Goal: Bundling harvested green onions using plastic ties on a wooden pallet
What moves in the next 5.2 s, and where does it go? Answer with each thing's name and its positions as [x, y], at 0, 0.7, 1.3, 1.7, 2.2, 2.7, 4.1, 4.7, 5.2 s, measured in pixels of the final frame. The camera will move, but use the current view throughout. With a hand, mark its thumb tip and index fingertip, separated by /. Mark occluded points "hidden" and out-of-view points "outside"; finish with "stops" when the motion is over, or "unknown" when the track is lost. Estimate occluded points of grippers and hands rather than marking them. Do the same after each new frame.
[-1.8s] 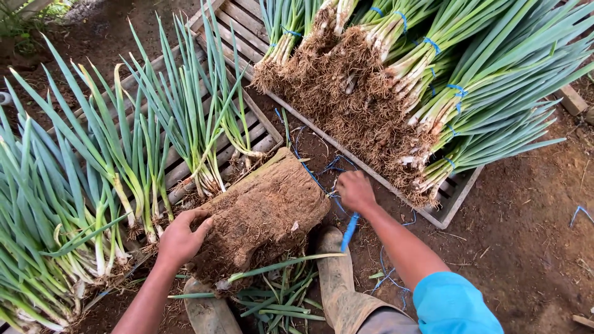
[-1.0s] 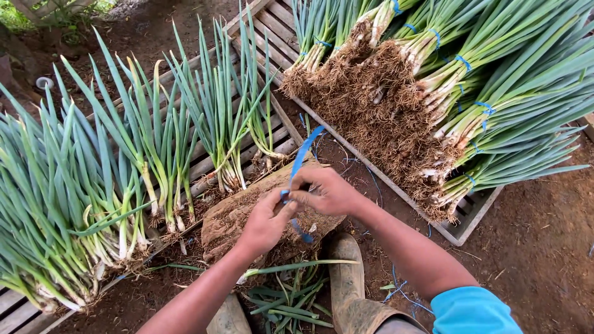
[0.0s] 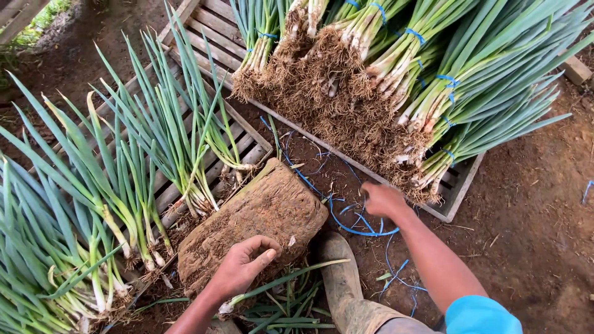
thin blue plastic tie: hidden [303, 173] [215, 263] [221, 257] [214, 258] [220, 258] [246, 235] stops
pair of green onions: [85, 190] [85, 190] [85, 190] [85, 190] [85, 190] [85, 190] [111, 190] [197, 150] [217, 155]
left hand: [273, 253]/[279, 252] [254, 245]/[249, 216] [222, 257]/[227, 259] [207, 269]/[209, 271] [195, 275]/[196, 281] [201, 276]/[195, 286] [158, 237]/[140, 230] [254, 232]/[245, 201] [258, 247]/[237, 210]
right hand: [378, 209]/[362, 194] [311, 178]/[313, 173] [268, 226]/[269, 223] [283, 216]/[287, 211] [287, 206]/[287, 199] [292, 203]/[291, 190] [270, 209]/[270, 200] [237, 218]/[232, 212] [243, 237]/[241, 221]

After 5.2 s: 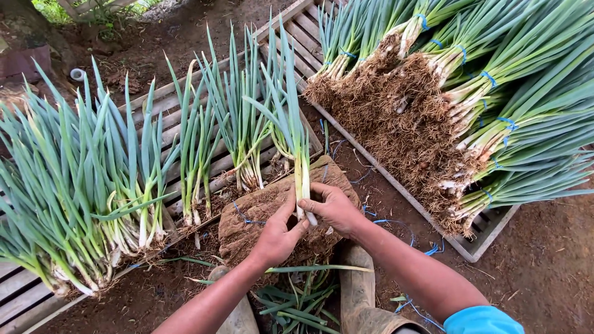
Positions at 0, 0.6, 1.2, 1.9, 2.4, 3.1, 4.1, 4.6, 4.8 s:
pair of green onions: [293, 130] [209, 155] [208, 164] [129, 170] [66, 181] [100, 179] [125, 180] [149, 175] [153, 171]
left hand: [305, 220]/[293, 183] [236, 164]/[261, 153] [261, 168]/[266, 174] [177, 155]/[196, 173] [92, 159]/[120, 166] [135, 163]/[167, 182] [160, 170]/[179, 175] [178, 168]/[197, 176] [184, 164]/[202, 178]
right hand: [296, 206]/[295, 193] [275, 243]/[269, 235] [266, 203]/[267, 197] [292, 238]/[291, 240] [310, 263]/[311, 263] [265, 235]/[262, 217] [289, 232]/[284, 237] [288, 249]/[286, 252] [281, 261]/[284, 255]

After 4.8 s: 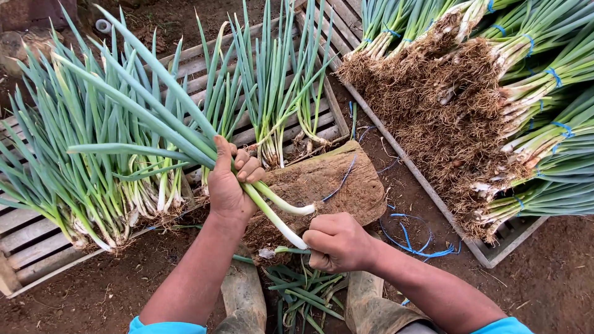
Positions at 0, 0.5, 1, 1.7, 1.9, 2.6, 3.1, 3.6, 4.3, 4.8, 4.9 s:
pair of green onions: [190, 144] [157, 156] [151, 154] [108, 155] [103, 159] [116, 155] [164, 144] [165, 142] [247, 107] [275, 90] [259, 82]
left hand: [216, 137]/[233, 154] [197, 153]/[218, 163] [189, 158]/[214, 167] [130, 169]/[166, 172] [128, 167]/[159, 171] [154, 155]/[170, 161] [203, 156]/[215, 165] [200, 155]/[215, 164] [276, 130]/[297, 129] [310, 125]/[324, 105] [298, 117]/[310, 94]
right hand: [308, 251]/[310, 244] [319, 217]/[310, 220] [321, 223]/[310, 225] [349, 270]/[346, 267] [375, 242]/[365, 243] [393, 218]/[392, 214] [304, 211]/[302, 208] [325, 244]/[328, 230] [331, 216]/[316, 179] [348, 164]/[334, 137] [342, 152]/[326, 132]

